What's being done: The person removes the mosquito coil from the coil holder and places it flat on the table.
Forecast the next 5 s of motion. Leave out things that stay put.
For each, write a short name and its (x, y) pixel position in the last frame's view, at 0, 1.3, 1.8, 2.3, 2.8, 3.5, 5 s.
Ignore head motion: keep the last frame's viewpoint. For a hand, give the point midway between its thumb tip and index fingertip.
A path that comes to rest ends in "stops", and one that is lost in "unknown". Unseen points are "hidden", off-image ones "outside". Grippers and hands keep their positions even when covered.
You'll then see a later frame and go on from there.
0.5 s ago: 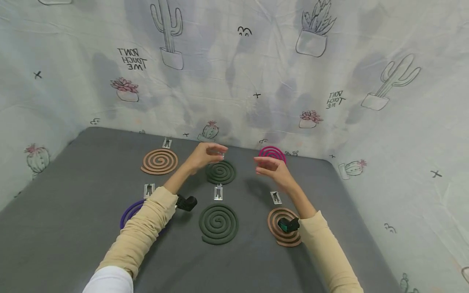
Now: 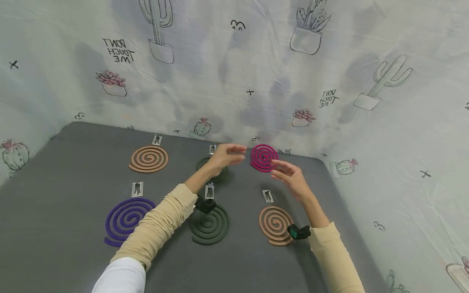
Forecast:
left hand: (243, 154) (252, 150) (249, 153) (249, 154) (249, 153) (250, 152) (255, 161)
right hand: (270, 168) (278, 162) (273, 160) (272, 159) (273, 159) (275, 158) (281, 165)

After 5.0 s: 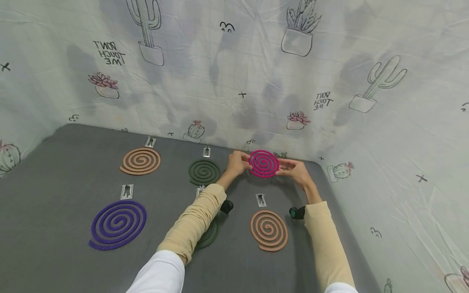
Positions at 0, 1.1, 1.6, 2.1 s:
pink spiral mosquito coil: (264, 164) (262, 175) (260, 177) (259, 178)
left hand: (249, 163) (248, 174) stops
right hand: (275, 167) (273, 178) (272, 181) (270, 181)

